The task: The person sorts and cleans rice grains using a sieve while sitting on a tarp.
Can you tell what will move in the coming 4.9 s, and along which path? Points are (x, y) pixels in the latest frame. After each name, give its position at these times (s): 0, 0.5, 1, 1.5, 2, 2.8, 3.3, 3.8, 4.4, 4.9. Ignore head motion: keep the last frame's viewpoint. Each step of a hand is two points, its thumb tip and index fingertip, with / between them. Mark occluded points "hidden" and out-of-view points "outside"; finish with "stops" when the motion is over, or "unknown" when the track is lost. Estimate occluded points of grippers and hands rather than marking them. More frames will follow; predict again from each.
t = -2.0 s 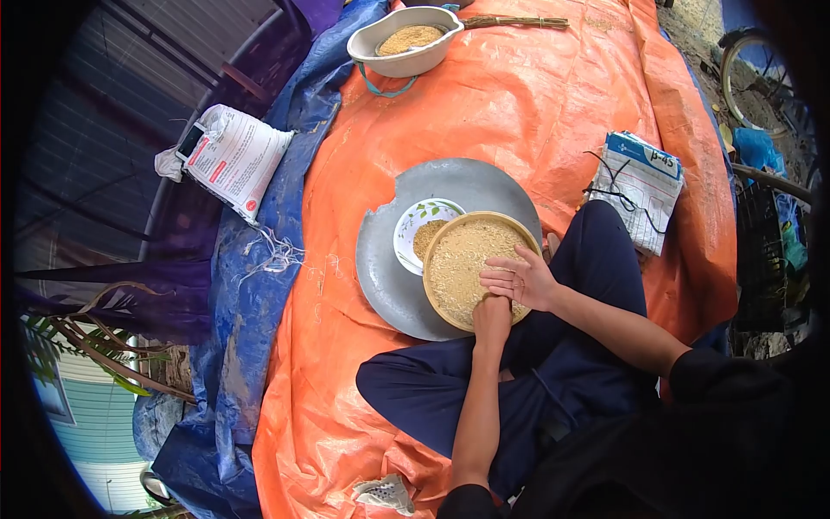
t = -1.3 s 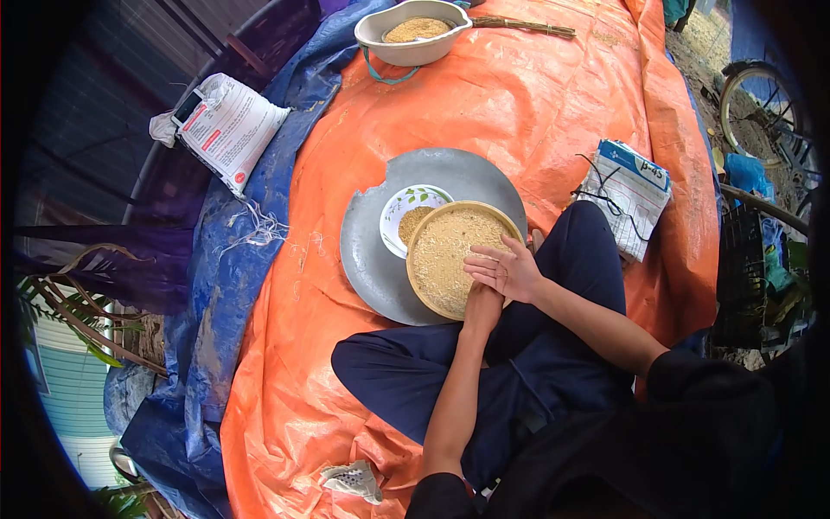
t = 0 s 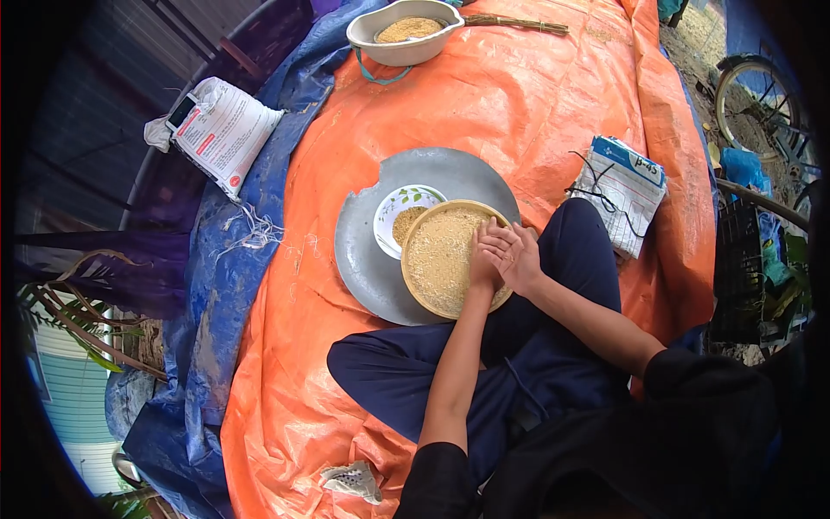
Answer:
round yellow sieve of rice: (459, 259) (459, 259) (455, 258) (425, 247) (452, 256) (460, 263) stops
left hand: (509, 248)/(502, 223) (503, 293)/(504, 284) (419, 283)/(416, 297) (395, 286)/(396, 300) (409, 286)/(408, 299) (425, 294)/(416, 305) (451, 282)/(448, 279) (449, 281)/(446, 280) (446, 280)/(444, 275) (468, 272)/(457, 259)
right hand: (516, 223)/(488, 230) (532, 208)/(500, 213) (546, 200)/(513, 201) (558, 199)/(524, 199) (543, 203)/(511, 206) (536, 209)/(505, 213) (519, 218)/(489, 228) (515, 219)/(484, 230) (513, 219)/(484, 232) (490, 244)/(472, 260)

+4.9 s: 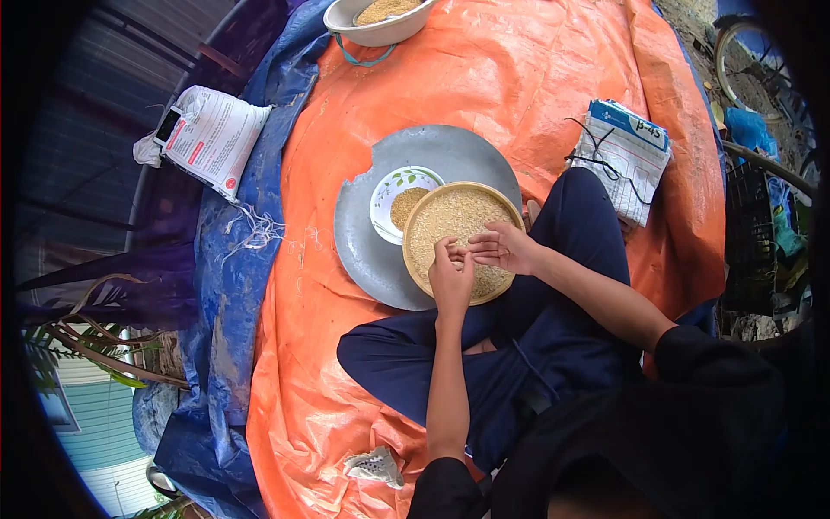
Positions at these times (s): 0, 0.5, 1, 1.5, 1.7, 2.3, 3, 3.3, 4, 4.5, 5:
left hand: (467, 254)/(455, 242) (471, 270)/(462, 262) (464, 265)/(461, 265) (453, 262)/(450, 263) (456, 255)/(453, 254) (470, 260)/(462, 251) (462, 257)/(461, 255) (457, 256)/(458, 253) (449, 251)/(452, 242) (464, 249)/(464, 240) (457, 261)/(454, 257)

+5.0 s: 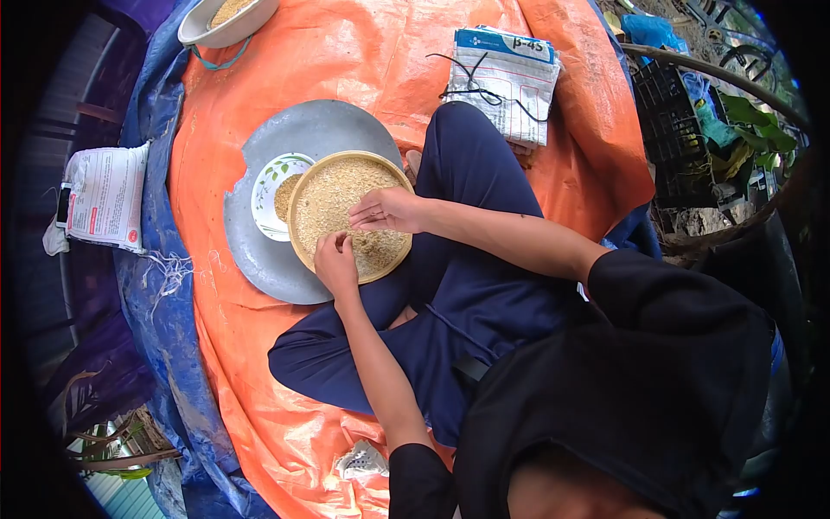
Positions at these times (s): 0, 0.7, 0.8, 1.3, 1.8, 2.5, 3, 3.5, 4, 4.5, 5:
left hand: (347, 239)/(343, 236) (351, 236)/(344, 236) (350, 236)/(344, 237) (344, 226)/(341, 228) (334, 230)/(330, 232) (348, 229)/(343, 225) (353, 230)/(352, 231) (348, 227)/(344, 228) (329, 233)/(318, 227) (345, 229)/(339, 228) (347, 225)/(343, 226)

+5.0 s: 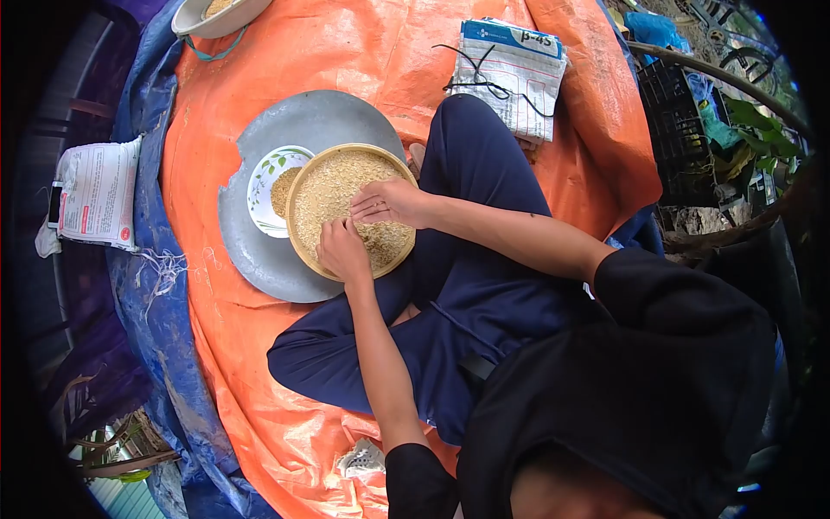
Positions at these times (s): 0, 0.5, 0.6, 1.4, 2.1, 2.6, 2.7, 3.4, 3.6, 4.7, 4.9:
left hand: (349, 221)/(344, 222) (346, 223)/(341, 228) (344, 223)/(341, 227) (349, 235)/(344, 235) (337, 237)/(331, 236) (339, 239)/(336, 236) (343, 238)/(339, 235) (344, 237)/(338, 240) (337, 234)/(332, 236) (342, 242)/(327, 235) (346, 246)/(328, 240)

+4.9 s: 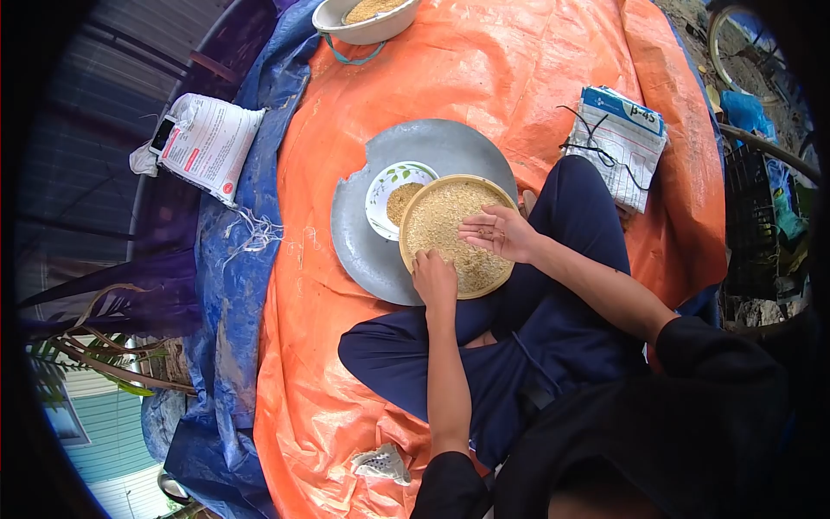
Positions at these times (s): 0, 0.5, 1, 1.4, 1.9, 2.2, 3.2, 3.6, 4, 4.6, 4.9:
left hand: (449, 263)/(435, 253) (450, 251)/(423, 237) (454, 249)/(429, 235) (455, 252)/(431, 236) (448, 254)/(443, 249) (446, 253)/(444, 251) (444, 253)/(439, 253) (441, 253)/(439, 249) stops
right hand: (486, 205)/(465, 221) (490, 198)/(465, 216) (489, 200)/(464, 217) (488, 199)/(463, 217) (488, 199)/(463, 217) (488, 200)/(463, 218) (487, 201)/(464, 219) (486, 202)/(464, 220) (485, 204)/(464, 221) (478, 217)/(466, 232) (478, 222)/(466, 235)

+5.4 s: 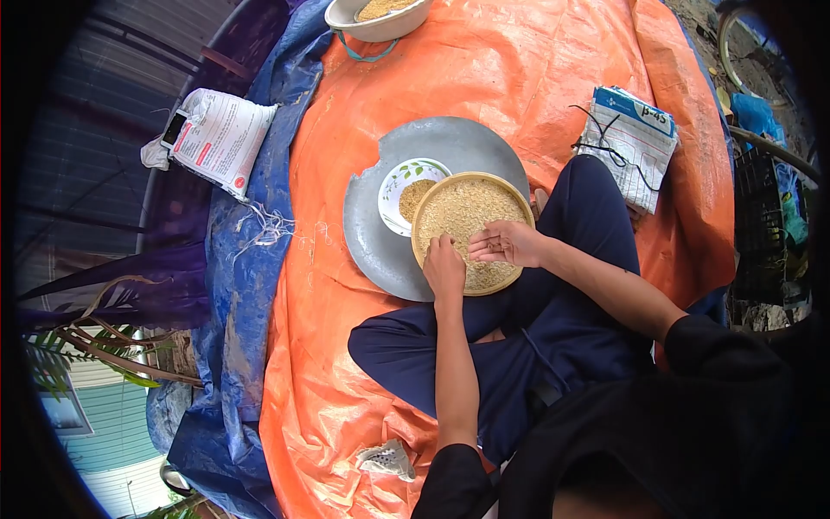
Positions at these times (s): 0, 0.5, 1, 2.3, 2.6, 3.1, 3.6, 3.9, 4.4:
left hand: (451, 248)/(450, 241) (466, 246)/(452, 233) (489, 260)/(477, 252) (474, 247)/(468, 254) (465, 246)/(457, 250) (465, 252)/(460, 252) (464, 252)/(461, 253) (464, 250)/(458, 252) (468, 240)/(464, 241)

